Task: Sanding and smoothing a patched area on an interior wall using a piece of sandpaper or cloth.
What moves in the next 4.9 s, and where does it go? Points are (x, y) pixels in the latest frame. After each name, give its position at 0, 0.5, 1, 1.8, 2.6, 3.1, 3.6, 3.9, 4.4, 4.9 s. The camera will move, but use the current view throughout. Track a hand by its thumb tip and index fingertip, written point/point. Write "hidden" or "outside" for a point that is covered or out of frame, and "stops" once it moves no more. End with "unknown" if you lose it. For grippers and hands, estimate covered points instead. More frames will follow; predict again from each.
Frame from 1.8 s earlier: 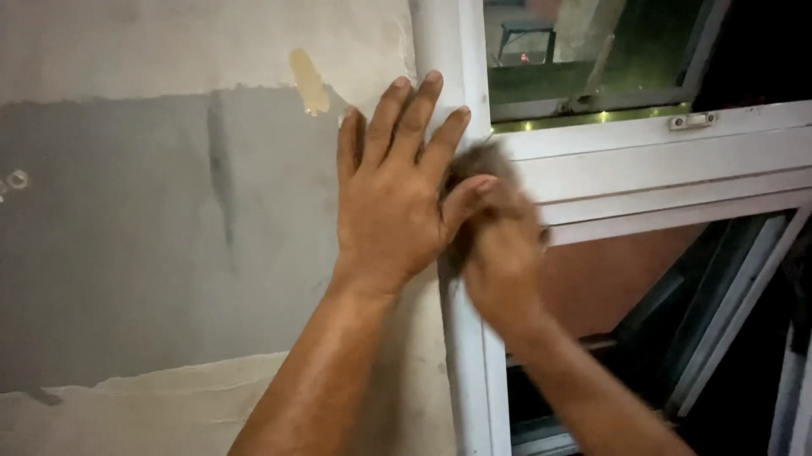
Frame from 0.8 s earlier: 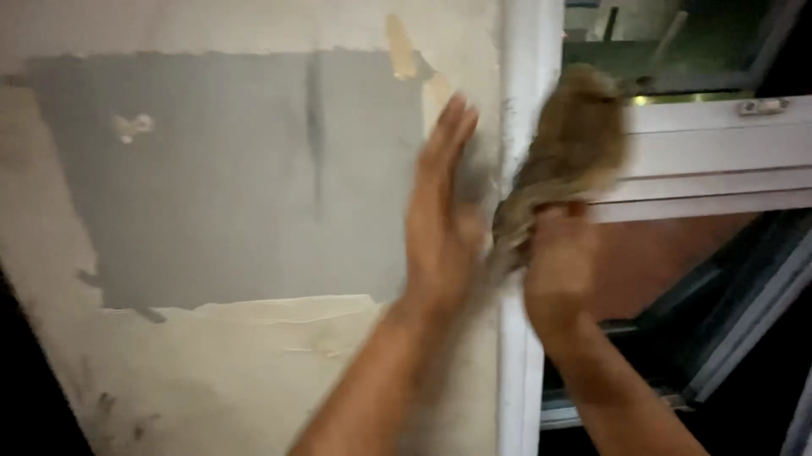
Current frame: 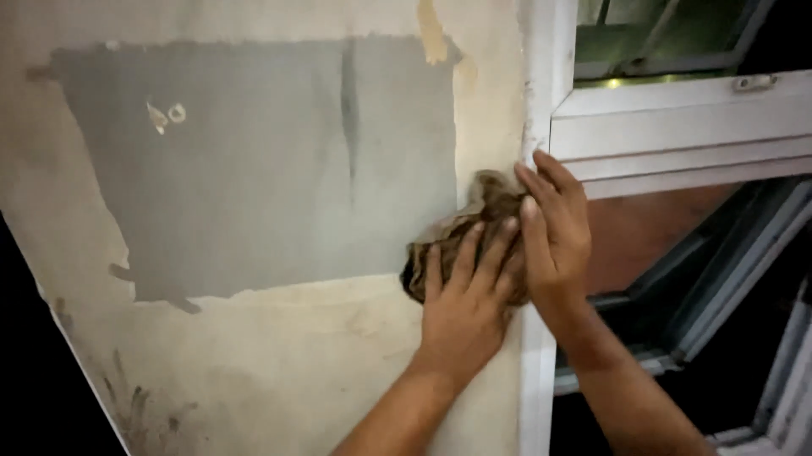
brown crumpled cloth: (469, 243) (490, 225) (557, 223) (574, 252) (575, 186) (572, 249) (519, 246) (498, 245) (479, 238) (463, 205)
left hand: (508, 300)/(524, 246) (524, 268)/(538, 211) (579, 264)/(580, 212) (586, 285)/(595, 237) (588, 221)/(592, 169) (578, 286)/(591, 235) (541, 293)/(547, 241) (514, 284)/(526, 232) (497, 283)/(505, 226) (486, 245)/(500, 189)
right hand: (532, 202)/(525, 170) (544, 194)/(543, 166) (634, 116)/(642, 83) (644, 135)/(652, 94) (641, 135)/(648, 95) (640, 136)/(649, 105) (629, 132)/(639, 103) (623, 138)/(631, 103) (619, 141)/(624, 108) (621, 148)/(623, 110)

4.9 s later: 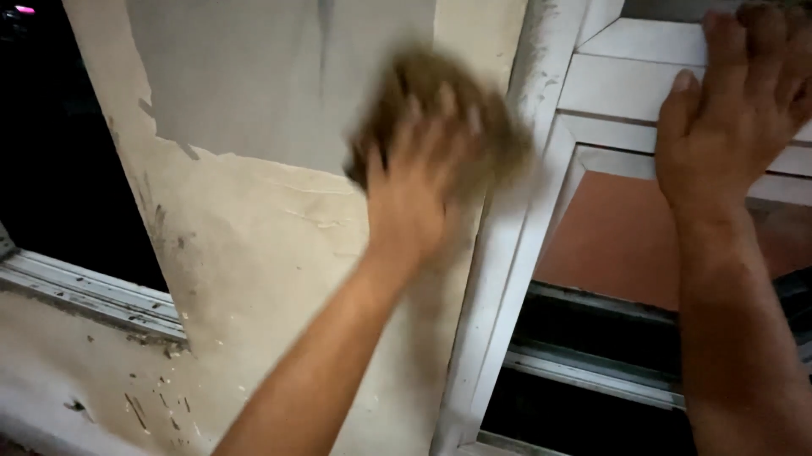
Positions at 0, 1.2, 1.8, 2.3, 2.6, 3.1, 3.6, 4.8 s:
brown crumpled cloth: (434, 129) (379, 140) (394, 206) (394, 224) (372, 197) (374, 220) (378, 289) (281, 224)
left hand: (459, 184)/(475, 118) (414, 201)/(412, 132) (410, 245)/(420, 179) (399, 258)/(413, 203) (408, 245)/(402, 179) (400, 266)/(405, 208) (393, 309)/(393, 262) (348, 246)/(317, 200)
right hand: (698, 106)/(712, 47) (442, 152)/(463, 87) (470, 142)/(471, 89) (474, 139)/(466, 91) (449, 224)/(445, 191) (447, 248)/(441, 228) (437, 252)/(426, 221) (431, 273)/(420, 241)

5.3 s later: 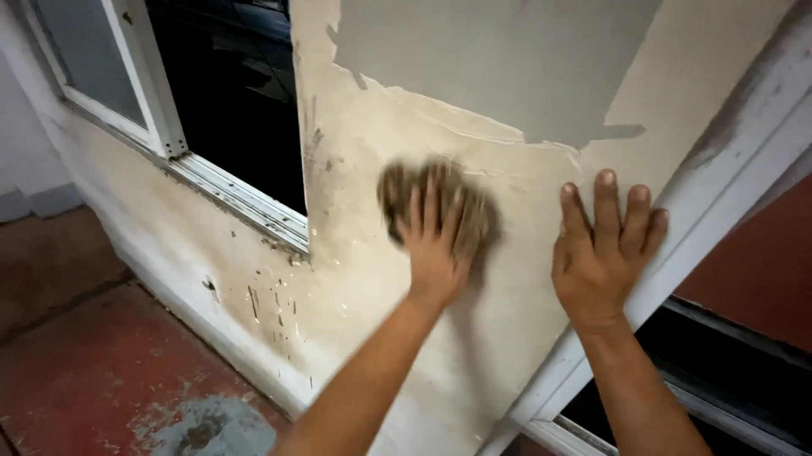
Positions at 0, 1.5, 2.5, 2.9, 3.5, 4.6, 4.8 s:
brown crumpled cloth: (435, 210) (393, 207) (373, 136) (379, 250) (364, 216) (349, 245) (353, 155)
left hand: (474, 235)/(461, 193) (418, 239)/(410, 199) (399, 180)/(391, 136) (384, 282)/(398, 250) (382, 248)/(379, 206) (348, 277)/(368, 246) (365, 204)/(375, 161)
right hand: (568, 224)/(566, 185) (476, 246)/(485, 207) (482, 257)/(473, 214) (477, 253)/(474, 214) (467, 257)/(470, 217) (448, 254)/(464, 222) (448, 251)/(470, 224)

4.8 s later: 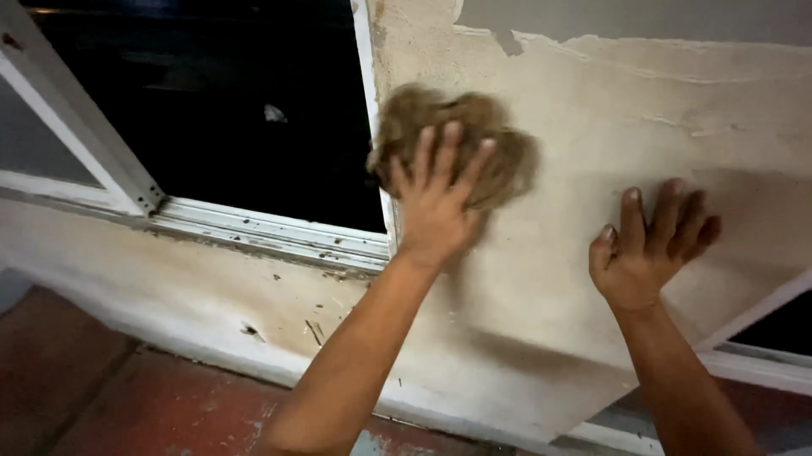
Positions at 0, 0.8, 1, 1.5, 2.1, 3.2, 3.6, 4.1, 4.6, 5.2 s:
brown crumpled cloth: (452, 147) (451, 269) (459, 241) (483, 262) (469, 256) (450, 245) (492, 236) (537, 254) (562, 257) (586, 270)
left hand: (482, 204)/(490, 147) (459, 303)/(473, 273) (463, 284)/(483, 243) (491, 302)/(504, 271) (389, 276)/(396, 248) (385, 265)/(388, 239) (380, 249)/(384, 221) (478, 236)/(489, 203) (466, 247)/(484, 217) (465, 247)/(483, 226)
right hand: (611, 229)/(633, 190) (458, 287)/(465, 252) (439, 298)/(452, 256) (461, 314)/(466, 282) (424, 270)/(475, 236) (429, 242)/(443, 217) (475, 235)/(490, 211) (524, 251)/(558, 234) (568, 262)/(623, 264) (584, 267)/(636, 267)

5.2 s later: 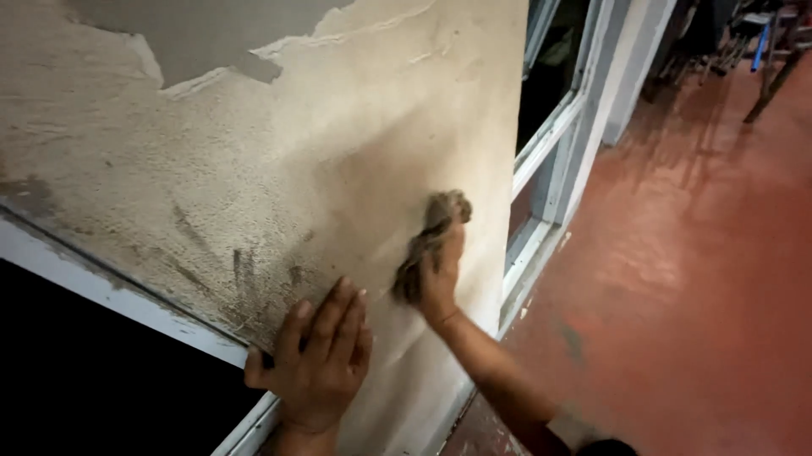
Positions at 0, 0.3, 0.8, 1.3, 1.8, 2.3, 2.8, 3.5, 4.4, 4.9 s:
brown crumpled cloth: (430, 244) (436, 208) (419, 244) (458, 188) (482, 138) (500, 176) (500, 189) (435, 265) (428, 281) (423, 287)
left hand: (365, 324)/(357, 291) (363, 313)/(361, 293) (422, 321)/(418, 285) (470, 220)/(465, 160) (484, 237)/(483, 161) (489, 225)/(484, 151) (489, 222)/(470, 158) (494, 234)/(487, 158) (503, 265)/(494, 164) (493, 267)/(480, 188)
right hand: (427, 244)/(452, 213) (448, 198)/(482, 168) (402, 261)/(414, 218) (467, 180)/(494, 151) (450, 163)/(491, 128) (499, 167)/(511, 151) (501, 180)/(519, 164) (401, 280)/(416, 235) (403, 256)/(421, 201) (390, 288)/(421, 220)

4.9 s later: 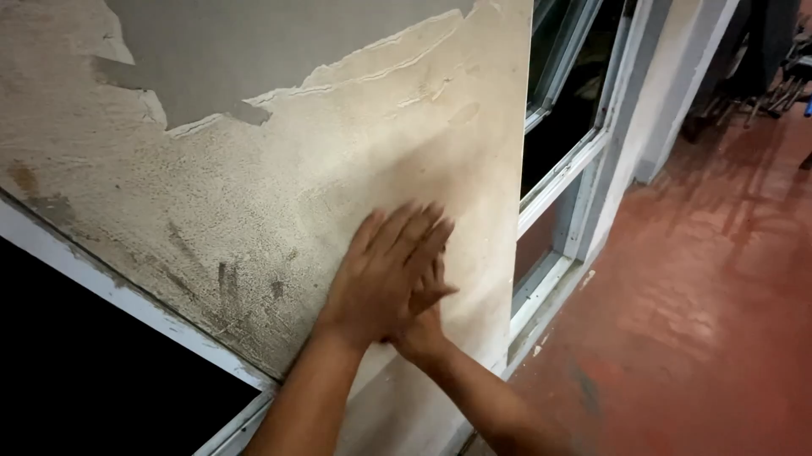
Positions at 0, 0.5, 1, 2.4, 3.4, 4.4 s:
brown crumpled cloth: (390, 303) (384, 308) (332, 334) (363, 280) (370, 276) (315, 168)
left hand: (455, 290)/(445, 214) (390, 330)/(377, 261) (324, 332)/(315, 267) (311, 336)/(296, 268) (338, 297)/(322, 245) (336, 339)/(307, 274)
right hand: (361, 301)/(394, 240) (342, 328)/(357, 274) (275, 379)/(299, 317) (350, 276)/(383, 244) (370, 280)/(385, 243) (281, 196)/(285, 139)

